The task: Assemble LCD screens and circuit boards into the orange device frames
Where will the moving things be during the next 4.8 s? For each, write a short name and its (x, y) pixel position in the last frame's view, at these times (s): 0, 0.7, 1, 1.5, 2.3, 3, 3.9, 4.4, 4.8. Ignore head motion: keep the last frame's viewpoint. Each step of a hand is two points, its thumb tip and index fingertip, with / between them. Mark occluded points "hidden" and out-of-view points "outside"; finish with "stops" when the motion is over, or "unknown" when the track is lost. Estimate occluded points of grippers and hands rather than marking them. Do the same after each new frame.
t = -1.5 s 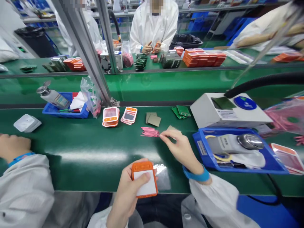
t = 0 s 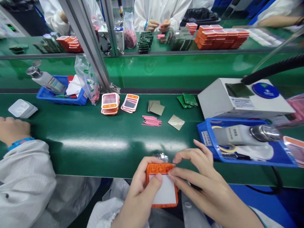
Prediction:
orange device frame with fitted LCD: (162, 185) (159, 169) (154, 163) (151, 161) (150, 168) (157, 181) (166, 186) (166, 184) (166, 183)
pink connector strip: (160, 174) (159, 160) hidden hidden hidden hidden hidden hidden hidden
green circuit board: (190, 99) (190, 99) (190, 99) (187, 98) (156, 162) (169, 176) (169, 187) (168, 186) (167, 184)
left hand: (161, 172)/(161, 165) (155, 155)/(154, 146) (153, 154)/(153, 148) (150, 152)/(150, 147) (143, 152)/(152, 149) (162, 176)/(163, 159) (163, 190)/(167, 162) (166, 178)/(166, 163) (162, 169)/(165, 160)
right hand: (176, 173)/(171, 175) (170, 165)/(164, 161) (180, 111)/(180, 105) (180, 102)/(182, 101) (156, 145)/(152, 140) (166, 193)/(177, 160) (170, 202)/(171, 169) (171, 201)/(164, 174) (169, 204)/(163, 170)

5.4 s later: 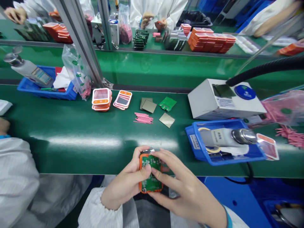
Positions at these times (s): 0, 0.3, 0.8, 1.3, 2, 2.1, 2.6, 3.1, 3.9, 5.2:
orange device frame with fitted LCD: (151, 173) (182, 163) (175, 172) (177, 172) (181, 173) (182, 173) (189, 180) (182, 173) (199, 139) outside
left hand: (151, 163)/(150, 149) (149, 173)/(143, 141) (162, 186)/(147, 147) (167, 186)/(149, 151) (167, 191)/(147, 151) (165, 188)/(144, 151) (166, 188)/(154, 158) (155, 174)/(162, 166) (145, 156)/(155, 146) (161, 137)/(171, 129)
right hand: (154, 186)/(149, 170) (183, 184)/(171, 157) (191, 171)/(148, 170) (182, 164)/(149, 162) (182, 163)/(147, 162) (182, 162)/(145, 161) (187, 170)/(150, 168) (182, 167)/(150, 160) (207, 140)/(194, 133) (126, 8)/(127, 23)

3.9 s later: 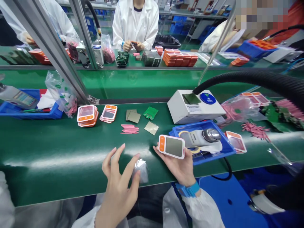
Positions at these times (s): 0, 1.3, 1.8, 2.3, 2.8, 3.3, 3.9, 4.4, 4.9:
orange device frame with fitted LCD: (171, 146) (90, 45) (117, 82) (110, 80) (86, 77) stops
green circuit board: hidden hidden (117, 82) (110, 80) (86, 77) stops
olive-gray LCD screen: (134, 117) (134, 117) (134, 117) (134, 117) (134, 117) (133, 118) (140, 117) (130, 137) (134, 142)
left hand: (131, 169)/(138, 157) (148, 147)/(155, 138) (154, 143)/(155, 137) (152, 145)/(152, 139) (142, 149)/(146, 150) (143, 150)/(147, 153) (131, 129)/(143, 130) (121, 140)/(133, 132) (130, 146)/(140, 139)
right hand: (184, 145)/(174, 139) (102, 47)/(106, 55) (120, 83)/(121, 81) (113, 85)/(114, 81) (106, 92)/(111, 95) (129, 125)/(128, 123) (145, 121)/(137, 118) (132, 137)/(131, 139) (136, 132)/(136, 135)

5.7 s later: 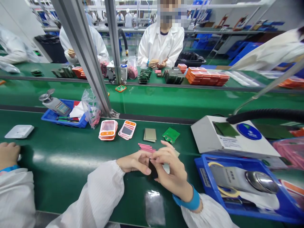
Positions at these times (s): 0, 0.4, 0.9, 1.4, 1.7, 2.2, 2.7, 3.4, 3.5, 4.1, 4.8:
olive-gray LCD screen: (152, 169) (153, 169) (153, 169) (153, 169) (153, 171) (152, 172) (146, 169) (144, 172) (145, 171) (145, 172) (146, 174)
clear protective film: hidden hidden hidden hidden hidden hidden (157, 166) (163, 176) (163, 175) (164, 169) (163, 169)
left hand: (151, 175)/(159, 166) (148, 165)/(158, 164) (145, 163)/(156, 159) (145, 161)/(156, 158) (147, 162)/(158, 160) (149, 175)/(161, 174) (137, 170)/(160, 168) (131, 173)/(160, 169) (132, 172)/(161, 167) (131, 176)/(160, 168) (132, 178)/(162, 169)
right hand: (156, 158)/(155, 165) (155, 158)/(155, 164) (154, 159)/(154, 161) (154, 158)/(154, 162) (153, 159)/(152, 162) (154, 158)/(154, 163) (159, 165)/(172, 167) (170, 167)/(178, 164) (170, 165)/(177, 161) (170, 162)/(177, 159) (172, 162)/(179, 159)

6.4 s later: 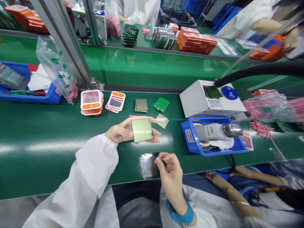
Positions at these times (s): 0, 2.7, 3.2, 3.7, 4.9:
olive-gray LCD screen: (142, 130) (200, 169) (234, 191) (230, 197) (238, 205)
orange and white device frame: (116, 101) (128, 82) (163, 148) (192, 206) (207, 193)
left hand: (133, 135)/(156, 122) (132, 84)/(133, 72) unknown
right hand: (158, 157)/(165, 163) (216, 163)/(187, 154) (249, 191)/(229, 181) (239, 192)/(228, 186) (249, 204)/(238, 195)

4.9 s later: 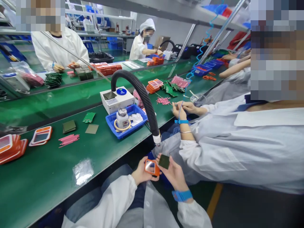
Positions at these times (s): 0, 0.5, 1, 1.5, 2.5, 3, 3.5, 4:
olive-gray LCD screen: (164, 161) (185, 175) (161, 163) (114, 174) (68, 167) (71, 166) (65, 171) (52, 183)
orange and white device frame: (152, 167) (161, 164) (141, 170) (81, 199) (59, 172) (65, 168) (69, 166) (52, 181)
left hand: (148, 155)/(155, 161) (157, 153)/(165, 159) (135, 159)/(143, 163) (72, 197)/(83, 177) (53, 176)/(56, 166) (58, 170)/(59, 162) (55, 167)/(63, 156) (47, 174)/(50, 166)
right hand: (167, 156)/(162, 154) (191, 169)/(179, 166) (163, 159)/(158, 158) (115, 174)/(113, 158) (57, 173)/(69, 156) (66, 171)/(75, 155) (63, 186)/(53, 166) (82, 145)/(82, 147)

